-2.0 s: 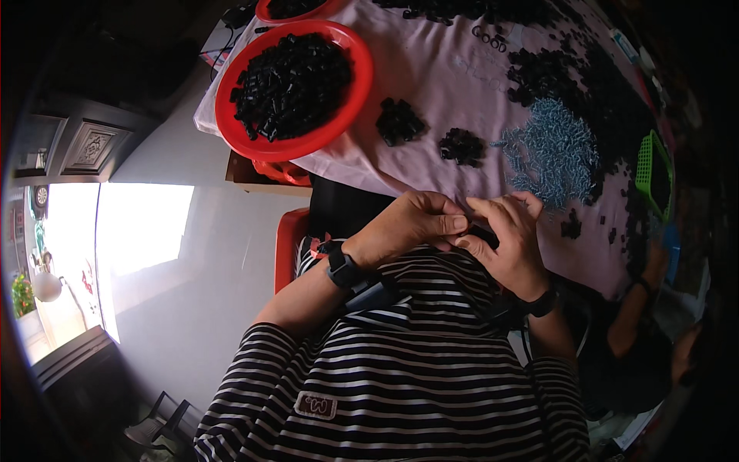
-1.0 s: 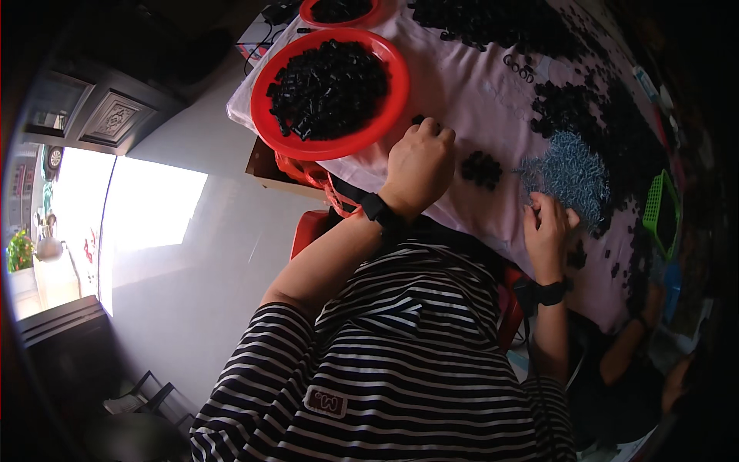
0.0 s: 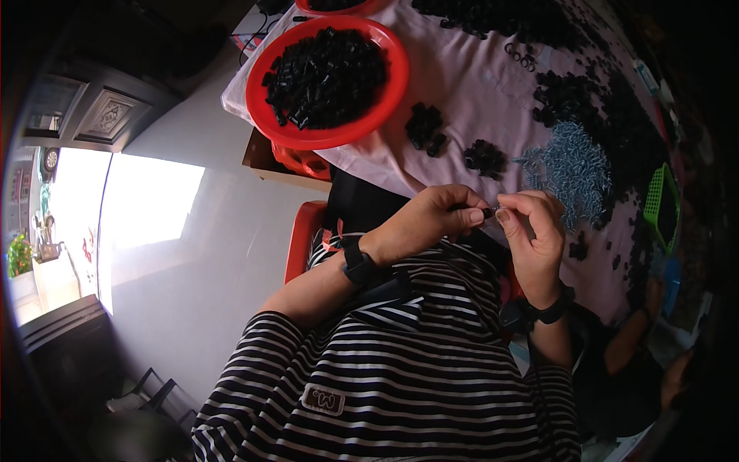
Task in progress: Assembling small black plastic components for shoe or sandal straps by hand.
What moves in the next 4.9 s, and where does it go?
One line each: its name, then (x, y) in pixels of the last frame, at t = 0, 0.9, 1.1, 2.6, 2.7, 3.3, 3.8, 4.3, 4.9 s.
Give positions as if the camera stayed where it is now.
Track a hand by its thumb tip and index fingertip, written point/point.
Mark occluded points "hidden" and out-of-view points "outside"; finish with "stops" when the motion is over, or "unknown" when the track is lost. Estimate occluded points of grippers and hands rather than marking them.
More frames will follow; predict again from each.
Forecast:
black plastic strap piece: (486, 214) (484, 212) (485, 210) (489, 209) (488, 208) (487, 207) (486, 217) (487, 220) (479, 199)
left hand: (482, 215)/(484, 214) (482, 212)/(484, 216) (483, 211)/(484, 216) (482, 210)/(484, 214) (482, 211)/(484, 213) (479, 208)/(482, 212) (480, 212)/(482, 216) (485, 214)/(480, 233) (476, 198)/(489, 199)
right hand: (502, 209)/(504, 199) (493, 216)/(494, 205) (493, 215)/(495, 207) (497, 204)/(498, 195) (497, 205)/(497, 195) (486, 221)/(494, 198) (478, 225)/(489, 201) (478, 230)/(488, 221) (526, 191)/(529, 188)

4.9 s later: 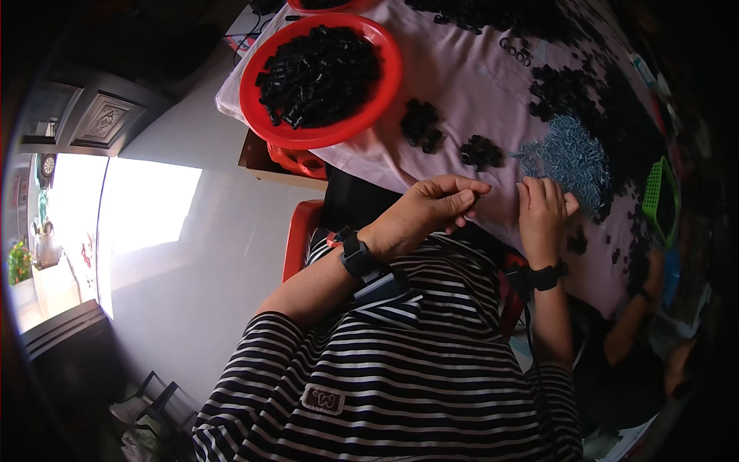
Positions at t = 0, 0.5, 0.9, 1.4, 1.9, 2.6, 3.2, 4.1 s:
black plastic strap piece: (476, 194) (458, 189) hidden hidden hidden hidden hidden hidden
left hand: (472, 193)/(485, 194) (451, 167)/(473, 191) (369, 83)/(358, 57) (431, 148)/(432, 134) (429, 153)/(429, 140) (477, 216)/(483, 203) (470, 199)/(478, 194) (476, 211)/(477, 203)
right hand: (523, 185)/(527, 182) (520, 186)/(523, 180) (524, 183)/(523, 172) (525, 184)/(524, 173) (527, 184)/(526, 173) (500, 201)/(498, 191) (499, 203)/(499, 194) (489, 206)/(489, 199)

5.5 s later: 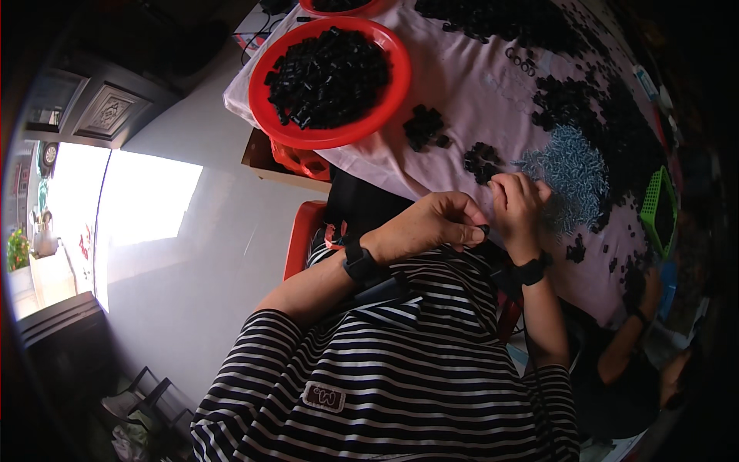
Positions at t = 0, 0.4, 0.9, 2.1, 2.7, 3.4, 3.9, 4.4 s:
black plastic strap piece: (484, 230) (482, 221) (482, 211) (483, 213) (484, 211) (478, 225) (468, 212) (469, 205)
left hand: (481, 237)/(483, 228) (479, 227)/(480, 221) (479, 220)/(481, 211) (478, 221)/(479, 213) (478, 213)/(478, 216) (478, 223)/(467, 239) (466, 211)/(468, 214) (467, 204)/(475, 207)
right hand: (494, 183)/(496, 179) (490, 193)/(494, 190) (505, 209)/(502, 193) (493, 209)/(489, 197) (476, 227)/(485, 196) (471, 237)/(483, 222) (526, 228)/(552, 200) (540, 188)/(539, 182)

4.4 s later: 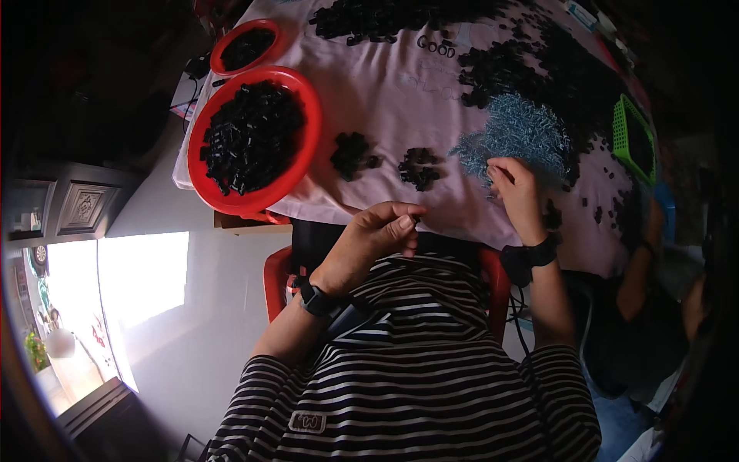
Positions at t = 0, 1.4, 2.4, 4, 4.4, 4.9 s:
black plastic strap piece: hidden hidden (420, 209) (415, 224) (414, 222) (425, 222)
left hand: (409, 219)/(422, 216) (406, 194)/(401, 188) (420, 223)/(426, 210) (411, 232)/(420, 220) (412, 230)/(419, 220) (419, 226)/(430, 218)
right hand: (492, 169)/(491, 163) (496, 162)/(492, 154) (488, 163)/(487, 158) (458, 180)/(467, 176) (479, 164)/(486, 166) (464, 199)/(463, 194)

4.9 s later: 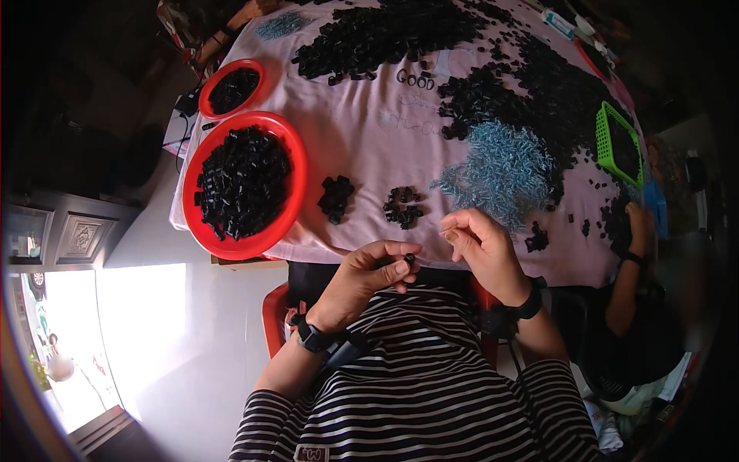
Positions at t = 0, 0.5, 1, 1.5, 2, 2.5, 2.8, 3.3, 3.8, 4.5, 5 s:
small black plastic insert: hidden hidden hidden hidden (410, 230) (418, 239) (423, 246) hidden hidden hidden hidden
small blue metal spring: (441, 234) (416, 257) hidden hidden hidden hidden hidden hidden hidden hidden hidden
left hand: (405, 264)/(416, 254) (409, 268)/(414, 258) (405, 271)/(409, 261) (400, 269)/(403, 262) (398, 270)/(402, 262) (399, 264)/(409, 255) (403, 270)/(407, 261) (403, 274)/(405, 265) stops
right hand: (447, 233)/(446, 229) (424, 260)/(422, 249) (418, 266)/(415, 258) (416, 230)/(420, 222) (406, 234)/(418, 226) (418, 232)/(419, 221) (429, 247)/(421, 235) (411, 265)/(407, 253) (408, 264)/(406, 254) (414, 276)/(401, 259) (400, 287)/(404, 257)

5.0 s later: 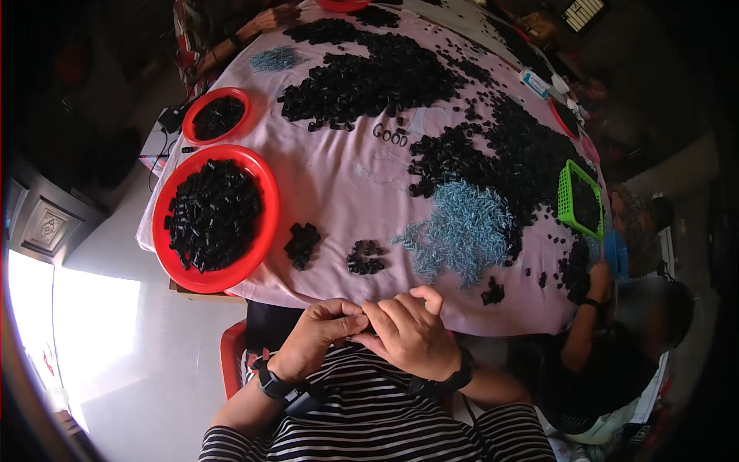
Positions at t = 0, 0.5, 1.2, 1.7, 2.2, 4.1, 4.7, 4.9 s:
left hand: (363, 317)/(367, 316) (365, 316)/(369, 314) (368, 324)/(372, 331) (366, 315)/(375, 315) (350, 297)/(370, 298) (271, 226)/(262, 192) (324, 246)/(324, 235) (329, 246)/(331, 233)
right hand: (362, 333)/(368, 305) (368, 326)/(376, 303) (369, 335)/(377, 326) (400, 288)/(403, 266) (426, 259)/(428, 252) (420, 270)/(421, 265) stops

